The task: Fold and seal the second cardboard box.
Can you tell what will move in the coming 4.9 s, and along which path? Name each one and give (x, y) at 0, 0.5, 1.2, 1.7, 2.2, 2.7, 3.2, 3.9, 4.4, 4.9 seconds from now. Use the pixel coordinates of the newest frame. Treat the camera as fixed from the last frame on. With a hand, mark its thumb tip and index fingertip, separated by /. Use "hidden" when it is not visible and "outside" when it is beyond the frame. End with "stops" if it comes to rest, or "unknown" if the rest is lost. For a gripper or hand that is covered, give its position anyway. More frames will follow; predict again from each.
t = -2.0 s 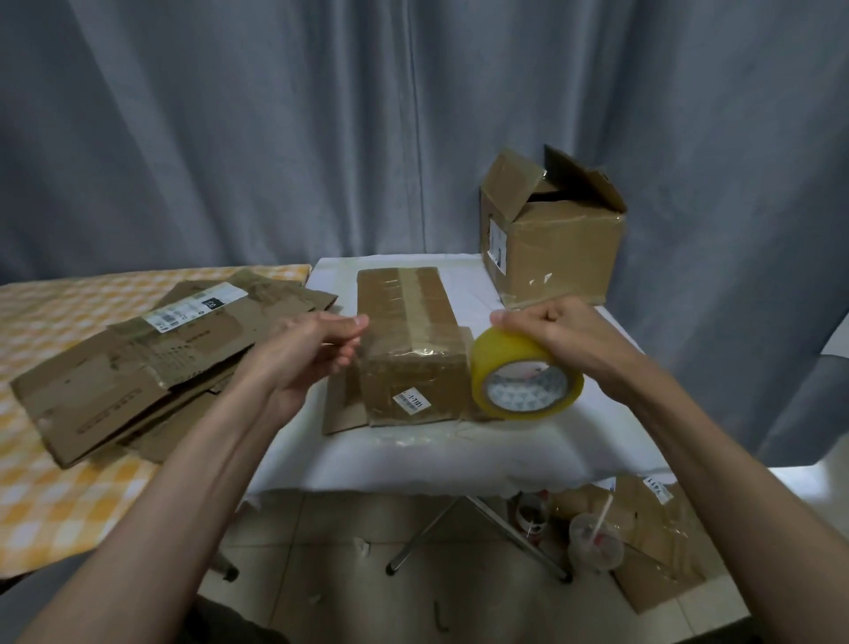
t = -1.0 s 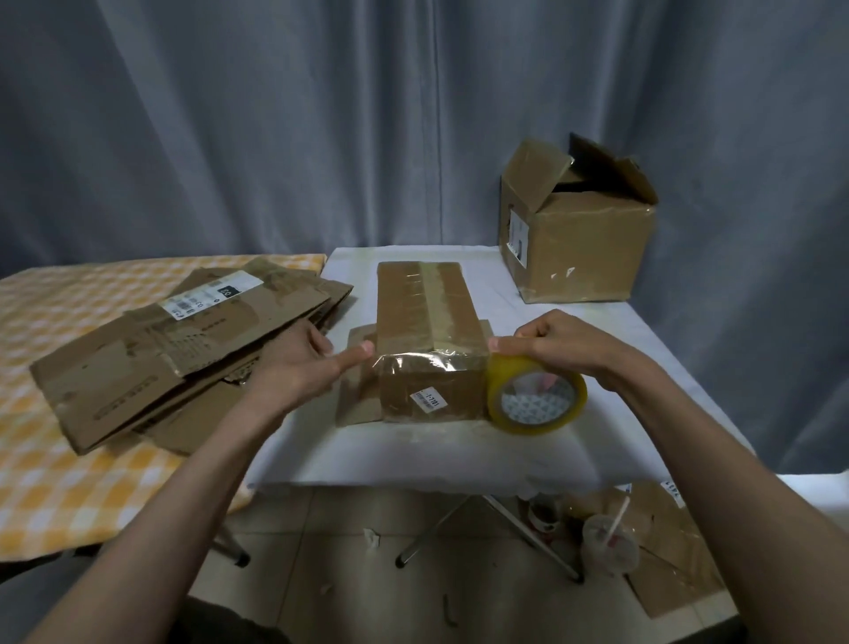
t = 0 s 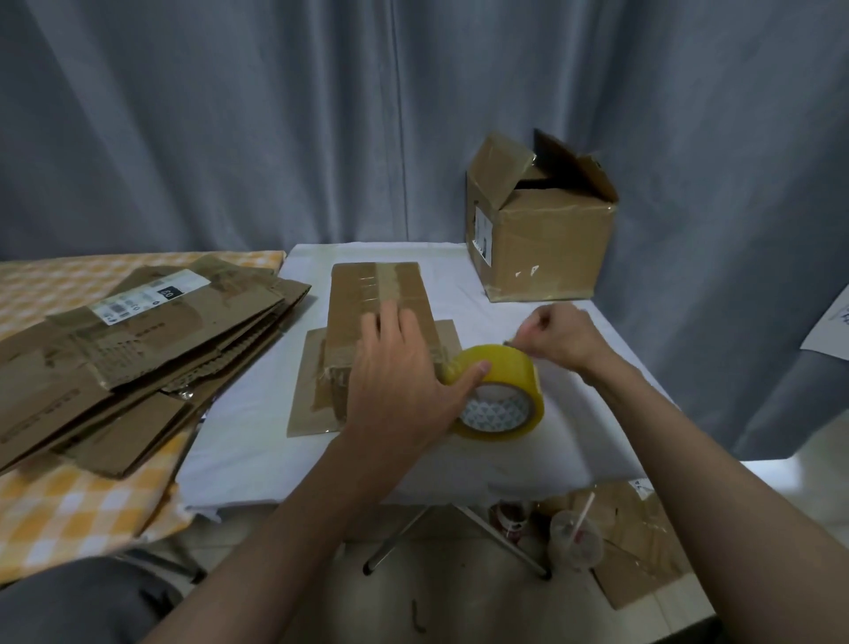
yellow packing tape roll: (495, 392) (494, 393) (493, 393) (495, 394) (492, 395) (537, 386) (508, 374) (505, 355) (511, 351) (497, 326)
small pink box cutter: (521, 339) (480, 323) hidden hidden hidden hidden hidden hidden (512, 385) (512, 385)
left hand: (485, 353)/(410, 337) (488, 352)/(413, 337) (484, 352)/(411, 343) (486, 351)/(414, 341) (451, 329)/(411, 317) (444, 334)/(411, 322) (483, 315)/(465, 310) (462, 303)/(463, 309) (471, 289)/(461, 294) (374, 309)/(370, 301)
right hand: (517, 342)/(519, 341) (487, 331)/(471, 323) (523, 356)/(498, 359) (463, 346)/(456, 352) (459, 348)/(455, 352) (502, 333)/(496, 341) (508, 327)/(498, 320) (500, 336)/(487, 297) (507, 322)/(516, 312) (506, 332)/(497, 317)

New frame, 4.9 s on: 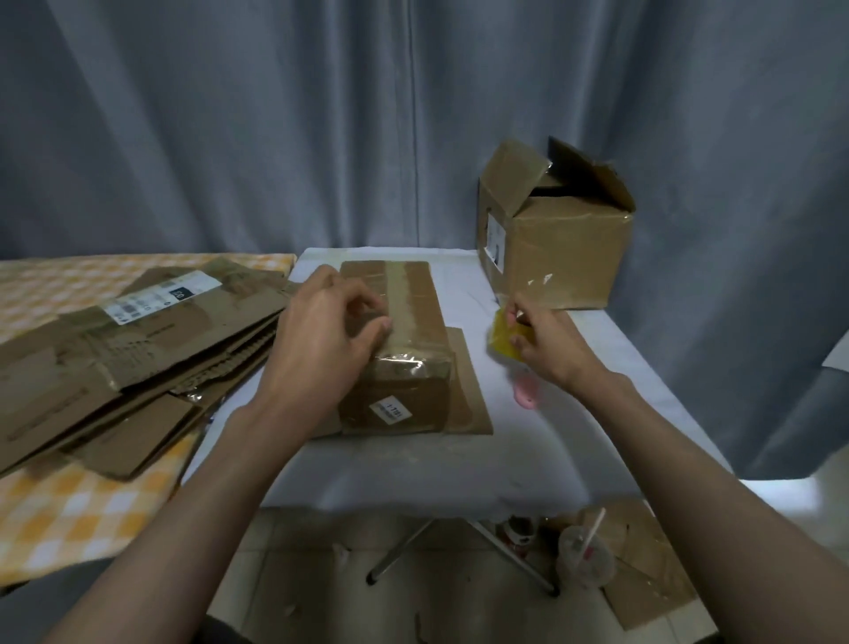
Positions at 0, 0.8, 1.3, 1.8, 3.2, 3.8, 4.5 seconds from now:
small cardboard box with a diagonal sticker: (395, 347) (395, 347) (395, 347) (395, 347) (406, 337) (394, 383) (397, 281)
left hand: (388, 315)/(384, 307) (366, 368)/(335, 353) (355, 378)/(322, 372) (419, 378)/(421, 311) (364, 254)/(344, 249) (331, 289)/(323, 320) (266, 197)/(307, 234)
right hand: (521, 341)/(512, 325) (438, 334)/(453, 340) (437, 373)/(450, 361) (445, 381)/(455, 359) (468, 306)/(479, 334) (467, 296)/(476, 332) (520, 211)/(477, 242)

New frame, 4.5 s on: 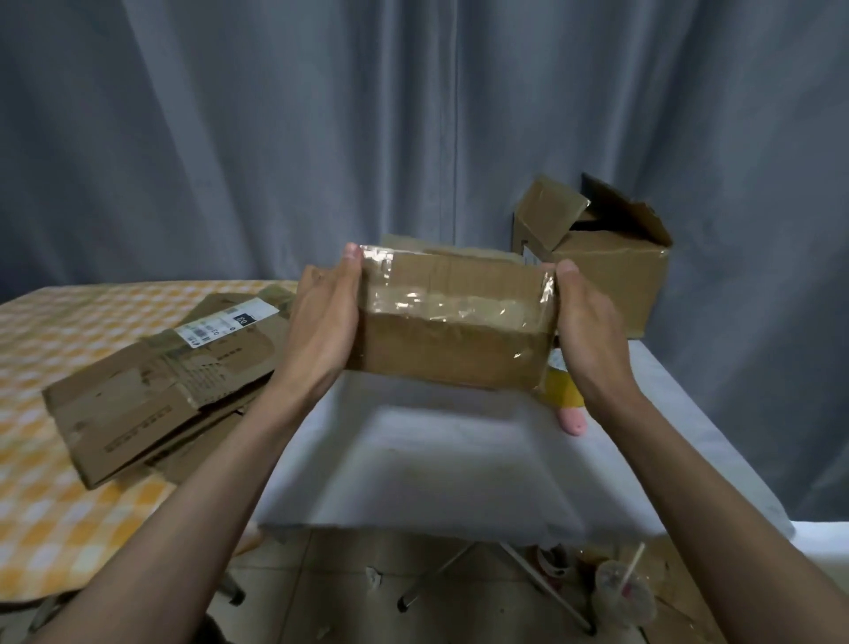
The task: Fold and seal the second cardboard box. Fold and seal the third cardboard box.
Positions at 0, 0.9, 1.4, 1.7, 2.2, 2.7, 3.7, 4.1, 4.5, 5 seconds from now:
small cardboard box with a diagonal sticker: (454, 316) (444, 381) (447, 381) (427, 379) (429, 385) (434, 384) (467, 317) (476, 296) (467, 297) (484, 284)
cardboard box with a long shipping label and printed flaps: (186, 372) (186, 372) (186, 372) (186, 372) (186, 372) (186, 372) (186, 372) (186, 372) (186, 372) (213, 375)
left hand: (346, 244)/(375, 274) (345, 400)/(366, 348) (375, 356)/(378, 331) (385, 361)/(363, 325) (398, 369)/(392, 324) (416, 398)/(417, 344) (455, 299)/(442, 280) (464, 280)/(452, 263) (374, 258)/(362, 253) (245, 407)/(206, 354)
right hand: (571, 257)/(527, 281) (543, 353)/(538, 359) (503, 347)/(508, 340) (551, 331)/(543, 332) (467, 326)/(477, 312) (454, 337)/(464, 321) (493, 293)/(490, 296) (501, 271)/(500, 277) (452, 243)/(443, 233) (324, 335)/(327, 339)

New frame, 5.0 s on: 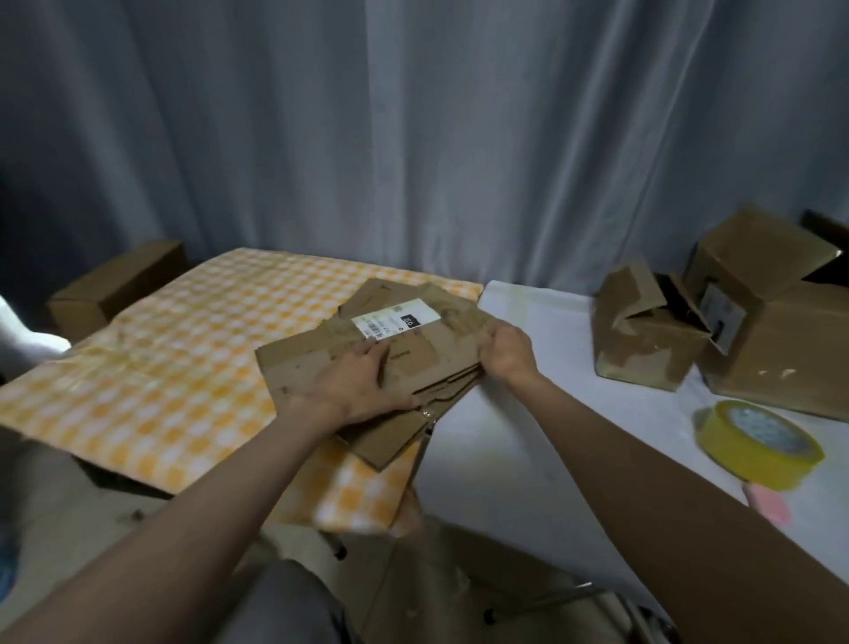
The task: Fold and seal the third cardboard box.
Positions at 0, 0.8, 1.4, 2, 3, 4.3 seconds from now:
cardboard box with a long shipping label and printed flaps: (378, 356) (607, 396) (601, 435) (587, 390) (607, 424) (611, 443)
left hand: (420, 398)/(385, 339) (649, 353)/(592, 391) (671, 398)/(672, 384) (601, 321)/(609, 331) (589, 350)/(581, 351) (620, 408)/(591, 354)
right hand: (487, 341)/(485, 345) (767, 353)/(733, 369) (748, 412)/(756, 393) (691, 421)/(702, 419) (738, 409)/(724, 403) (715, 419)/(704, 383)

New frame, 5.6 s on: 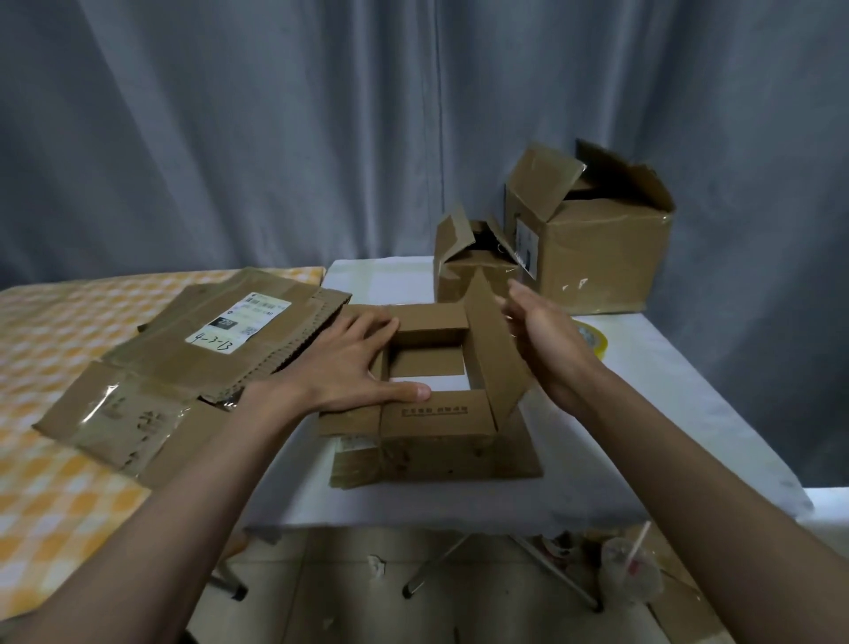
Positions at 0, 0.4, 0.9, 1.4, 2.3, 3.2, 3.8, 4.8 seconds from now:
yellow packing tape roll: (580, 345) (580, 345) (580, 345) (580, 345) (493, 288) (458, 304) (448, 312) (442, 307)
cardboard box with a long shipping label and printed flaps: (431, 389) (420, 396) (435, 393) (438, 418) (443, 420) (427, 424) stops
left hand: (427, 389)/(400, 313) (386, 320)/(364, 307) (427, 368)/(418, 326) (420, 451)/(433, 345) (486, 433)/(435, 354) (425, 291)/(437, 261) (404, 310)/(398, 282) (382, 274)/(385, 276)
right hand: (507, 292)/(493, 284) (441, 345)/(438, 317) (444, 349)/(445, 319) (449, 337)/(426, 314) (494, 322)/(492, 293) (471, 336)/(464, 308) (461, 347)/(443, 318) (457, 311)/(465, 310)

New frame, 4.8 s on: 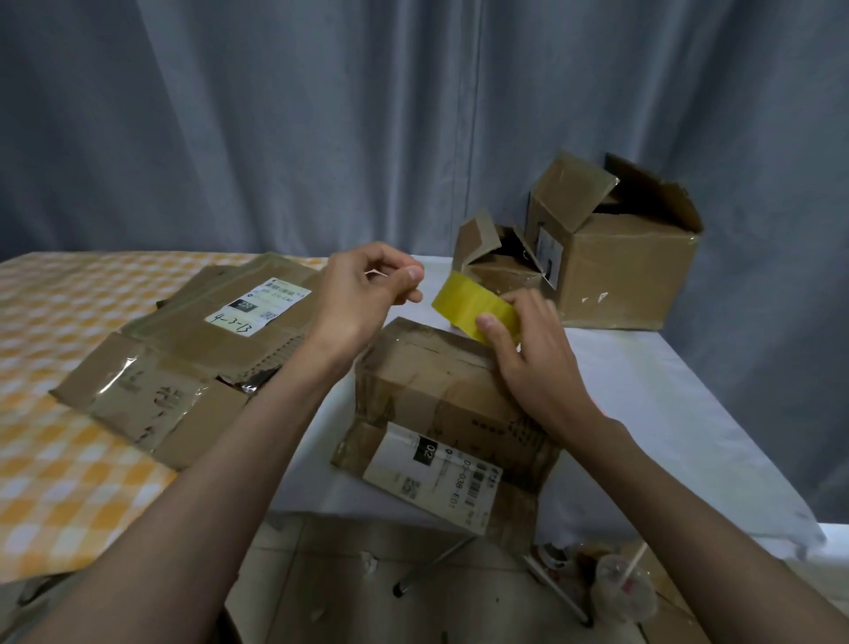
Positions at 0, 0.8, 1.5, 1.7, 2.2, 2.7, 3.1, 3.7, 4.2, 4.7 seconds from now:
yellow packing tape roll: (475, 308) (468, 329) (456, 339) (446, 336) (446, 333) (424, 319) (430, 318) (479, 334) (469, 328) (563, 340)
left hand: (413, 270)/(417, 272) (382, 295)/(381, 295) (360, 333)/(363, 337) (356, 346)/(362, 351) (343, 359)/(368, 347) (357, 356)/(353, 320) (395, 372)/(380, 318) (403, 379)/(386, 324) (470, 396)/(428, 324) (467, 403)/(422, 320)
right hand: (486, 313)/(492, 313) (478, 332)/(499, 313) (465, 347)/(470, 305) (460, 349)/(467, 299) (454, 356)/(472, 321) (436, 334)/(451, 304) (440, 345)/(461, 318) (494, 339)/(505, 316) (491, 354)/(492, 332) (576, 341)/(566, 312)

